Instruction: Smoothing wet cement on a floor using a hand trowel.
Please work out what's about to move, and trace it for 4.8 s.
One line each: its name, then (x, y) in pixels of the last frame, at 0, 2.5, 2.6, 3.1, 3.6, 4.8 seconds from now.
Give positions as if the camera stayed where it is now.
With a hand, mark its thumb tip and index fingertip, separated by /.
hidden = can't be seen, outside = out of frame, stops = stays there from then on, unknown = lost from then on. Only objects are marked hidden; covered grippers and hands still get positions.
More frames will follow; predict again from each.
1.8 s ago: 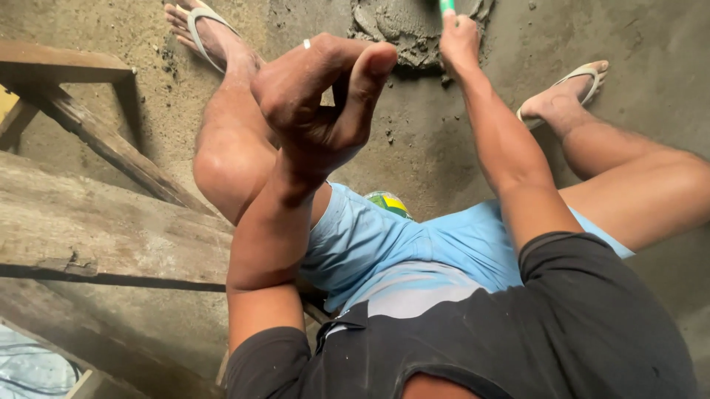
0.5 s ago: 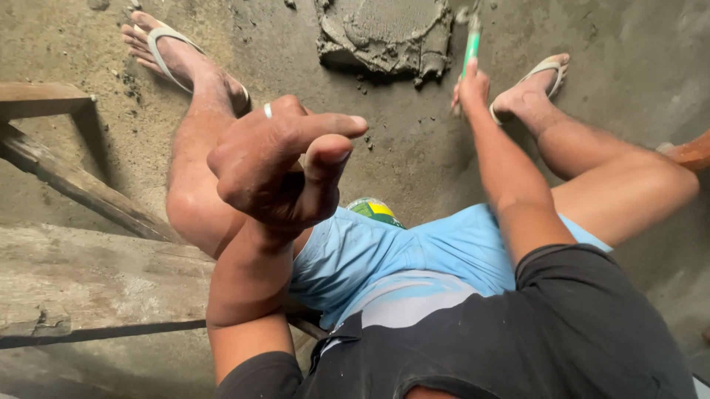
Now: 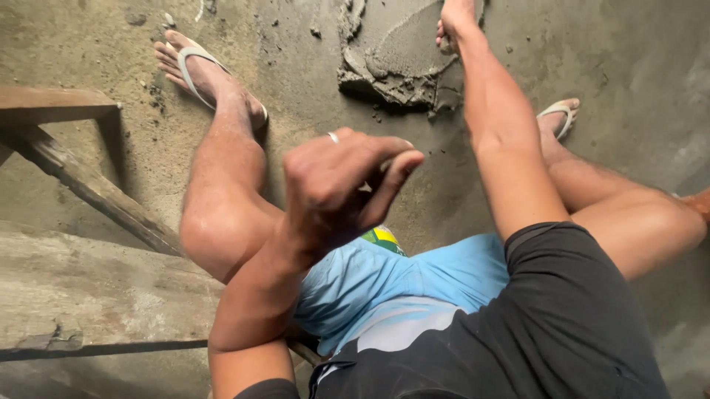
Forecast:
green-handled trowel: hidden (372, 97) (379, 94) (473, 106) (379, 58) hidden
left hand: (418, 155)/(407, 157) (316, 101)/(312, 108) (316, 102)/(312, 102) (274, 122)/(266, 90) (286, 127)/(297, 115) (297, 102)/(315, 104)
right hand: outside/(459, 19) (373, 117)/(382, 135) (378, 111)/(380, 123) (467, 131)/(459, 149) (378, 70)/(376, 83) (418, 29)/(409, 45)

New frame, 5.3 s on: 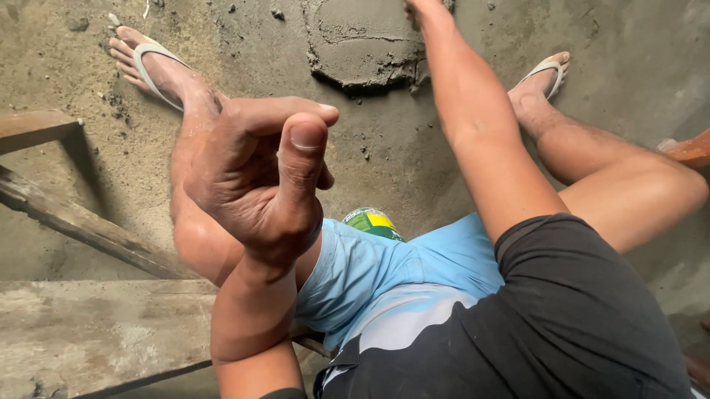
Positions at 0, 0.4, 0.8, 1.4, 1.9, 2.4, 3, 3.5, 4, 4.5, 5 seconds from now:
green-handled trowel: hidden hidden (467, 12) (360, 46) (442, 36) (418, 75) (432, 86) (393, 98) (439, 96) (348, 75) (451, 40)
left hand: (304, 117)/(324, 118) (286, 124)/(308, 126) (296, 136)/(316, 129) (297, 135)/(320, 125) (302, 136)/(327, 125) (319, 138)/(342, 127) (320, 136)/(342, 125) (311, 142)/(331, 131) (307, 136)/(319, 125) (318, 127)/(318, 150) (293, 119)/(316, 120)

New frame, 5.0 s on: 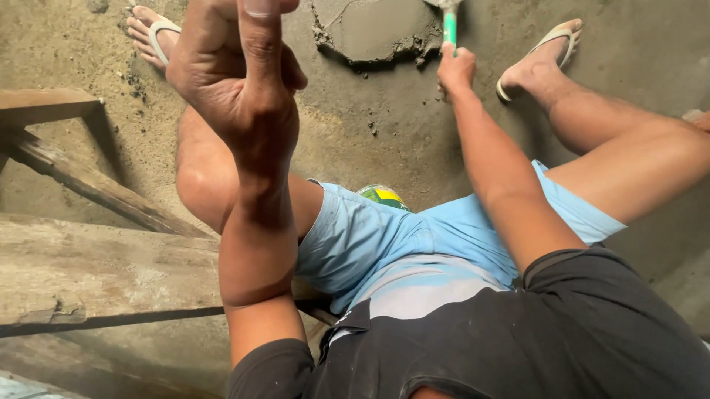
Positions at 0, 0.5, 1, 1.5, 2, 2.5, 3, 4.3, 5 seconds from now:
green-handled trowel: (450, 12) (455, 29) (457, 4) (375, 55) outside outside outside (396, 94) outside
left hand: outside/(284, 18) outside/(311, 11) outside/(310, 7) outside outside/(348, 13) (485, 32)/(463, 42) outside (403, 115)/(403, 133) outside
right hand: (447, 42)/(443, 61) (458, 54)/(440, 70) (461, 31)/(442, 49) (395, 72)/(394, 92) (437, 13)/(442, 11) (489, 4)/outside outside outside outside

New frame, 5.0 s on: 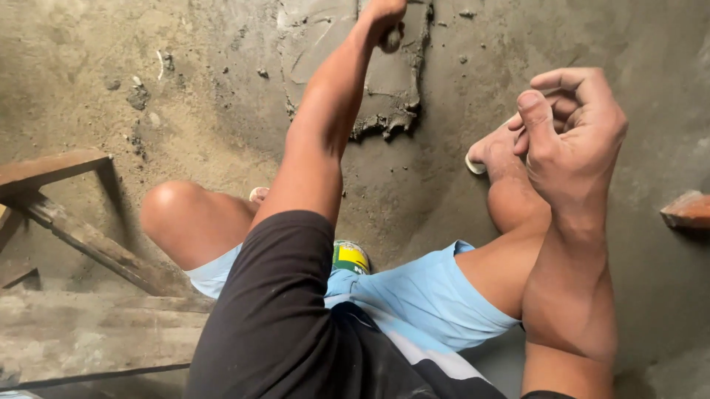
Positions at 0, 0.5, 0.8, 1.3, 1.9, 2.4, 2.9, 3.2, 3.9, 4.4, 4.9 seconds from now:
green-handled trowel: (392, 37) (368, 160) (363, 122) (404, 24) (349, 158) (333, 20) (335, 143) (317, 170) (309, 83) (296, 177) (312, 141)
left hand: (387, 13)/(394, 27) (371, 186)/(367, 198) (361, 152)/(354, 170) (405, 49)/(407, 69) (347, 176)/(341, 196) (336, 16)/(345, 18) (341, 165)/(337, 177) (320, 187)/(317, 207) (318, 102)/(319, 123) (300, 189)/(304, 210) (346, 200)/(336, 199)
right hand: (526, 86)/(538, 88) (518, 90)/(531, 87) (524, 85)/(534, 84) (545, 77)/(554, 76) (514, 85)/(526, 69) (512, 90)/(530, 72) (450, 89)/(475, 69) (447, 77)/(473, 60) (490, 82)/(510, 60) (448, 90)/(467, 66) (374, 144)/(403, 149)

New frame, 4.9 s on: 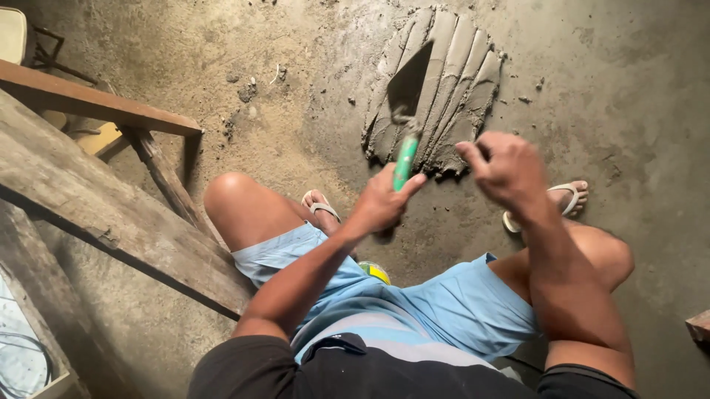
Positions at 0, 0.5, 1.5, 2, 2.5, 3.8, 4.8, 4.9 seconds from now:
green-handled trowel: (412, 132) (483, 116) (504, 122) (501, 130) (520, 140) (394, 169) (416, 191) (416, 193)
left hand: (428, 181)/(410, 188) (482, 251)/(466, 224) (374, 359)/(363, 396) (385, 360)/(393, 385) (416, 385)/(431, 382) (403, 283)/(400, 287) stops
right hand: (462, 142)/(479, 158) (458, 153)/(464, 145) (480, 155)/(491, 154) (476, 163)/(483, 165) (500, 147)/(500, 158) (397, 184)/(405, 186) (423, 211)/(431, 207) (424, 216)/(430, 209)

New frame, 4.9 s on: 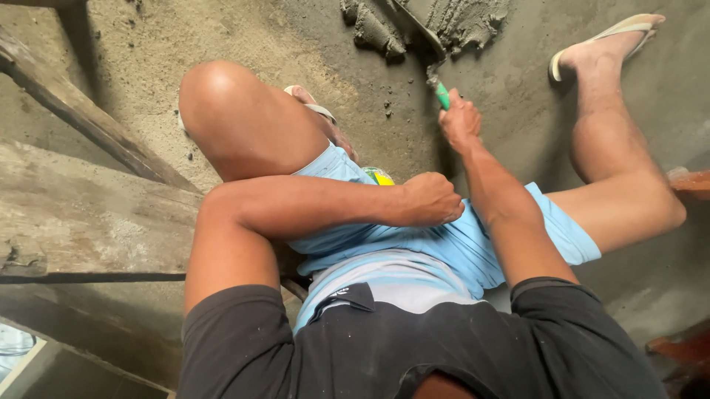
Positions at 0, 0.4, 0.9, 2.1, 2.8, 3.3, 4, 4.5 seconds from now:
green-handled trowel: (435, 79) (432, 91) (392, 57) (417, 49) outside (383, 92) outside (474, 78)
left hand: (448, 204)/(441, 207) (459, 205)/(454, 206) (454, 204)/(446, 208) (446, 192)/(442, 191) (446, 197)/(444, 188) (446, 196)/(443, 189) (450, 185)/(443, 181) (452, 192)/(450, 185)
right hand: (445, 110)/(452, 99) (442, 121)/(449, 111) (407, 90)/(412, 77) (427, 78)/(428, 75) (469, 6)/(465, 40) (398, 105)/(410, 117) (459, 9)/(441, 42) (486, 84)/(505, 103)

